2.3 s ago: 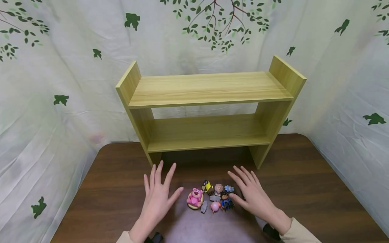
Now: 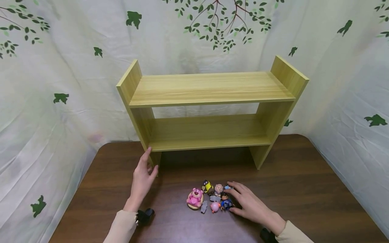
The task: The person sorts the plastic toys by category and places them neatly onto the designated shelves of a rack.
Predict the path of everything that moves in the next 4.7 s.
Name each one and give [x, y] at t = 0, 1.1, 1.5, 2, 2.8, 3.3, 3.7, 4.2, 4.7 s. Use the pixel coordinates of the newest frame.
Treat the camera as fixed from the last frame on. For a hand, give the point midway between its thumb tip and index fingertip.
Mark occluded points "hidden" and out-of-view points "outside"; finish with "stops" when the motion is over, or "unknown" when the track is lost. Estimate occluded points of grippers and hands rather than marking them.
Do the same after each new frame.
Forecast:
black-haired figurine in blue suit with dark cape: [226, 201] [226, 203] [226, 203] [226, 202] [226, 204] [227, 203] [224, 197] [221, 190] [215, 184]
right hand: [221, 200] [218, 200] [217, 201] [219, 202] [219, 201] [219, 200] [217, 194] [214, 188] [208, 182]

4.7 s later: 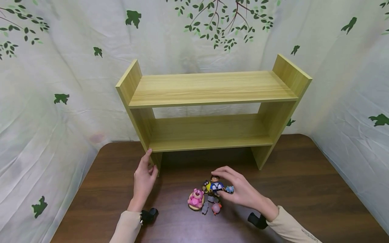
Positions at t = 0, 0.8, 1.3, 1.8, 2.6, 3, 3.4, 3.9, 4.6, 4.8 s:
black-haired figurine in blue suit with dark cape: [216, 185] [206, 170] [199, 163] [194, 156] [185, 147] [181, 145] [177, 143] [171, 141] [166, 140] [166, 139]
right hand: [209, 183] [199, 168] [192, 161] [187, 155] [179, 146] [175, 143] [170, 141] [164, 138] [159, 137] [159, 137]

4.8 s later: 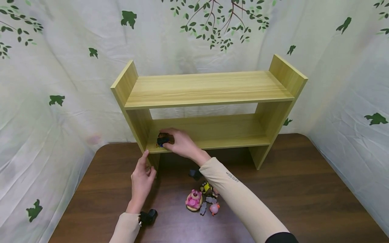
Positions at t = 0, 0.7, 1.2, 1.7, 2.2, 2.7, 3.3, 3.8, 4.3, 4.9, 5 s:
right hand: [156, 138] [165, 137] [181, 139] [194, 145] [202, 151] [208, 162] [215, 172] [218, 181] [220, 187] [221, 190] [220, 191]

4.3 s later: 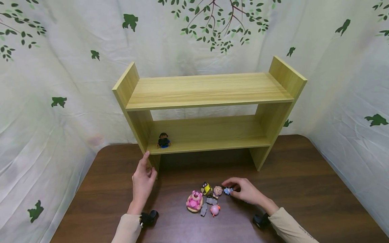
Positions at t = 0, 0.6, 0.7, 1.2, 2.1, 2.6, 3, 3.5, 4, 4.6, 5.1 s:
small light blue figurine: [229, 191] [228, 193] [228, 193] [228, 190] [224, 183] [222, 179] [220, 176] [216, 170] [210, 164] [206, 156] [203, 150]
right hand: [220, 189] [221, 191] [221, 192] [221, 190] [218, 183] [215, 178] [213, 176] [209, 170] [203, 164] [200, 155] [197, 150]

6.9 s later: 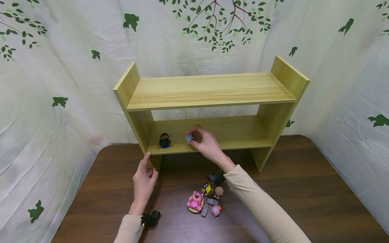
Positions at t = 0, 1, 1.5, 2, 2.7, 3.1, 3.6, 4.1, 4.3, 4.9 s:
right hand: [181, 138] [179, 140] [180, 139] [188, 139] [196, 146] [198, 152] [198, 158] [201, 169] [202, 172] [207, 181]

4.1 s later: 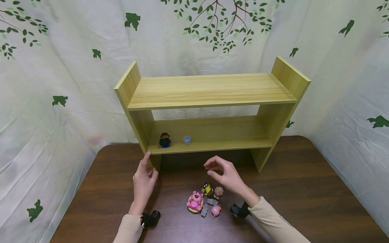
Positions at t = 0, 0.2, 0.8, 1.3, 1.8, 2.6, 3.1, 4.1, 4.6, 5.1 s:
pale pink round-headed figurine: [218, 192] [218, 192] [218, 192] [218, 192] [218, 193] [218, 192] [218, 189] [217, 178] [217, 171] [215, 162]
right hand: [201, 169] [202, 172] [207, 181] [210, 186] [209, 190] [210, 192] [209, 188] [208, 176] [209, 169] [208, 160]

